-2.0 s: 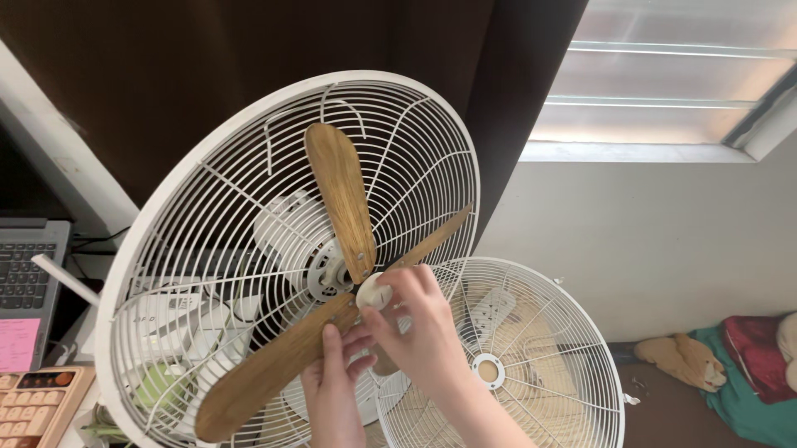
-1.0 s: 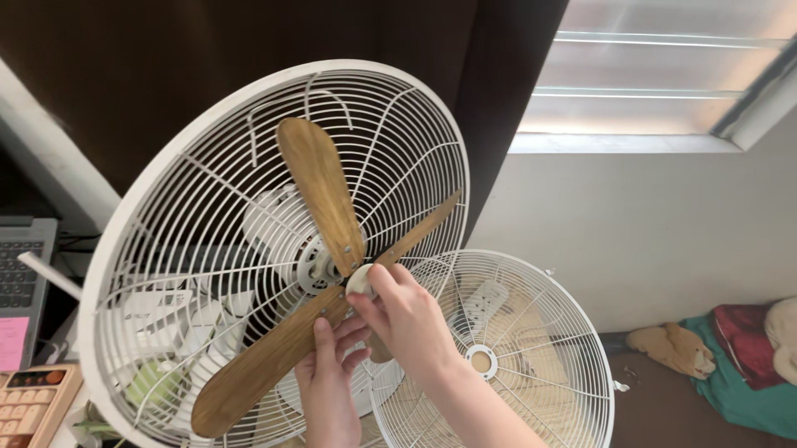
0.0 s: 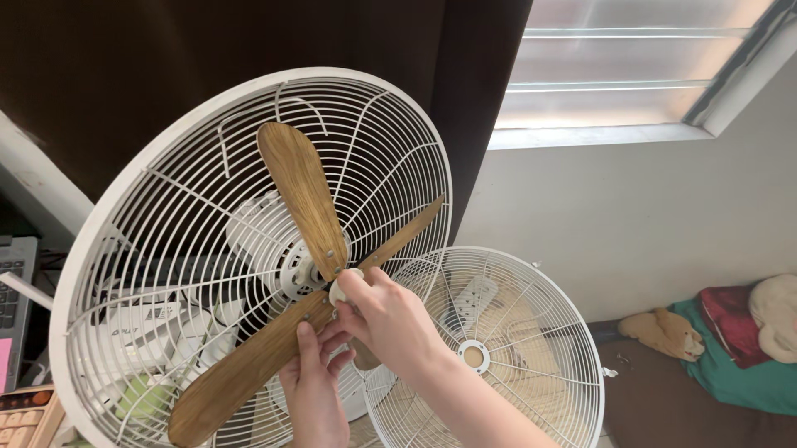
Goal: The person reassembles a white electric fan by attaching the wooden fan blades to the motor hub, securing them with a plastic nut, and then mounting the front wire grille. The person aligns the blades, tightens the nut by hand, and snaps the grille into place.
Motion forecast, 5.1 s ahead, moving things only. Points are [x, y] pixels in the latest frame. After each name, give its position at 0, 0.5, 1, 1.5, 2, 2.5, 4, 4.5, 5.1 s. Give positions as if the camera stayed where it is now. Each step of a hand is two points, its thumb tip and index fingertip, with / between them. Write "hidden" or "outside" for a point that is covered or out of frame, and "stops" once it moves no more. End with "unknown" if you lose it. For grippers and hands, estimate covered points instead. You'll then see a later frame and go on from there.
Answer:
wooden fan blade assembly: [335, 284] [353, 291] stops
white front wire grille: [473, 357] [473, 357] [473, 357] [473, 357] [481, 331] [484, 334] [639, 323] [587, 365] [465, 324]
left hand: [303, 327]/[330, 317] [316, 341]/[337, 333] [459, 423]/[451, 417] [449, 396]/[453, 368] outside/[491, 401] outside/[515, 424] [625, 387]/[581, 377] [413, 282]/[434, 324] [211, 324]/[263, 351]
right hand: [340, 307]/[349, 292] [356, 320]/[369, 273] [515, 354]/[520, 336] [558, 370]/[565, 353] [576, 361]/[579, 343] [587, 354]/[579, 359] outside [743, 221]/[740, 207] [559, 236]/[538, 231]

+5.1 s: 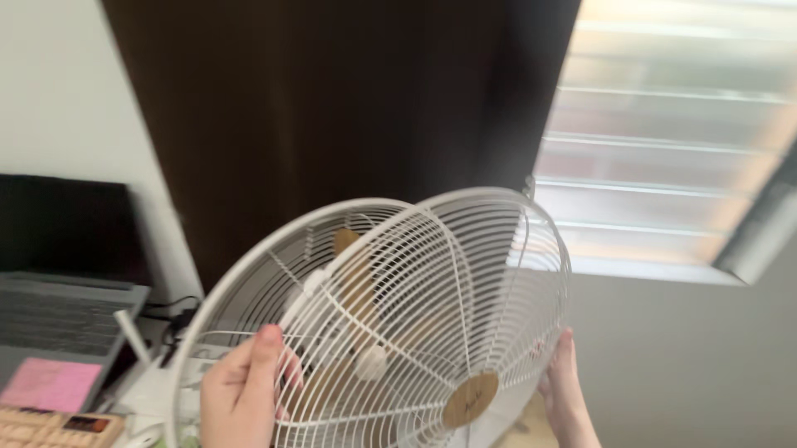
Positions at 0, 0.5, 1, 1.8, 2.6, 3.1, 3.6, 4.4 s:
white front wire grille: [467, 396] [419, 386] [415, 375] [413, 367] [402, 384] [405, 384] [408, 385] [409, 389]
left hand: [266, 332]/[294, 366] [195, 352]/[226, 360] [228, 280]/[222, 293] [261, 251]/[248, 267] [271, 246]/[265, 248] [288, 230]/[284, 232] [292, 232]/[288, 237] [290, 230]/[283, 245]
right hand: [569, 331]/[555, 327] [519, 307]/[507, 304] [504, 319]/[484, 313] [493, 321]/[469, 313] [489, 342]/[469, 343] [487, 339]/[459, 330] [495, 335]/[468, 329] [498, 334]/[471, 330]

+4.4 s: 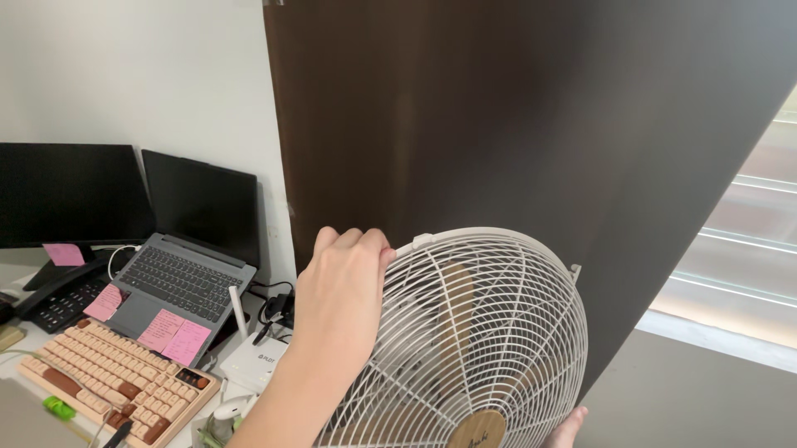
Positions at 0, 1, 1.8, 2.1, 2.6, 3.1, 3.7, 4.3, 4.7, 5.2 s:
white front wire grille: [477, 432] [479, 429] [479, 427] [478, 426] [478, 428] [473, 431] [482, 424] [477, 416] [471, 424] [471, 427]
left hand: [388, 253]/[379, 266] [454, 279]/[402, 243] [462, 274]/[434, 242] [476, 273]/[426, 236] [490, 269]/[433, 239] [489, 265]/[442, 225] [484, 257]/[434, 221] [468, 253]/[429, 224] [467, 259]/[425, 235] [457, 259]/[414, 236]
right hand: [590, 395]/[555, 378] [602, 393]/[565, 378] [598, 400]/[562, 388] [596, 400]/[560, 391] [599, 399]/[564, 392] [602, 409]/[560, 395] [625, 390]/[580, 375] [618, 376]/[573, 364] [610, 367]/[562, 364] [612, 356]/[557, 353]

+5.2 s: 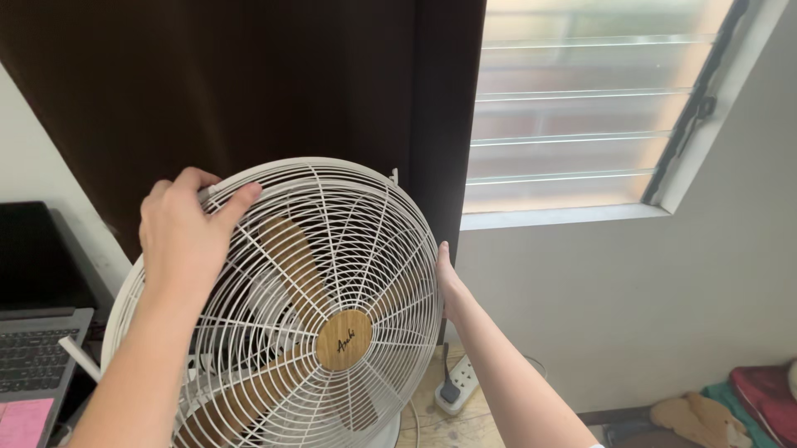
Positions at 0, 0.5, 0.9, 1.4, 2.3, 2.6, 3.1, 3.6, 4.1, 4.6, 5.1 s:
white front wire grille: [344, 340] [345, 345] [348, 340] [342, 342] [345, 351] [344, 352] [340, 349] [341, 351] [341, 352] [342, 361] [344, 362]
left hand: [257, 189]/[215, 185] [219, 187]/[217, 187] [227, 182]/[230, 187] [225, 186]/[226, 186] [221, 194]/[222, 195] [217, 196]/[218, 201] [215, 194]/[218, 199] [212, 199]/[212, 205] [212, 207]/[212, 210] [215, 212]/[214, 211] [215, 218]/[216, 219]
right hand: [443, 244]/[412, 263] [446, 246]/[422, 264] [432, 231]/[440, 240] [413, 235]/[439, 228] [413, 232]/[430, 231] [413, 231]/[428, 231] [411, 228]/[426, 231] [410, 223]/[425, 228] [410, 224]/[427, 231] [413, 231]/[427, 235] [412, 232]/[423, 230]

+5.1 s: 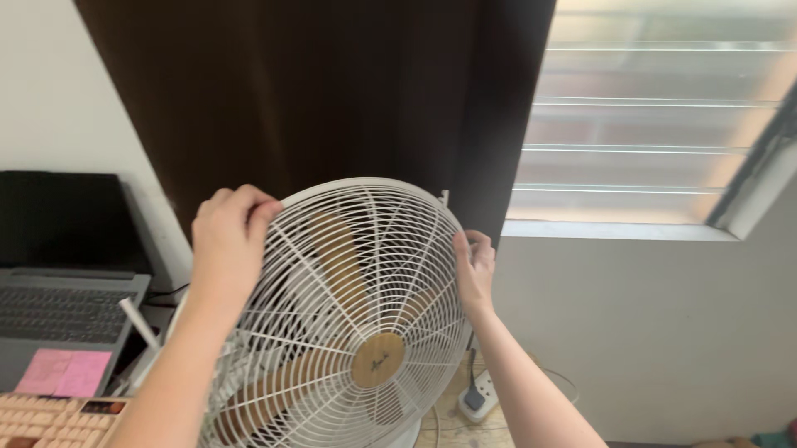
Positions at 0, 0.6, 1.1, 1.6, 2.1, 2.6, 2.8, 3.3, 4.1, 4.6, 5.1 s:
white front wire grille: [379, 360] [371, 354] [372, 359] [375, 354] [374, 348] [373, 347] [373, 350] [369, 366] [362, 372] [354, 379] [361, 383]
left hand: [271, 205]/[271, 206] [287, 203]/[275, 202] [305, 304]/[230, 226] [307, 287]/[220, 234] [313, 275]/[232, 224] [313, 271]/[229, 224] [314, 271]/[225, 225] [305, 285]/[217, 240] [289, 301]/[197, 248] [286, 296]/[193, 243] [300, 296]/[203, 245]
right hand: [456, 236]/[467, 234] [434, 192]/[451, 185] [435, 195]/[439, 191] [439, 191]/[432, 180] [436, 186]/[430, 184] [435, 186]/[427, 183] [434, 187]/[426, 185] [434, 197]/[427, 195] [416, 202]/[434, 191] [423, 204]/[436, 195] [428, 206]/[429, 197]

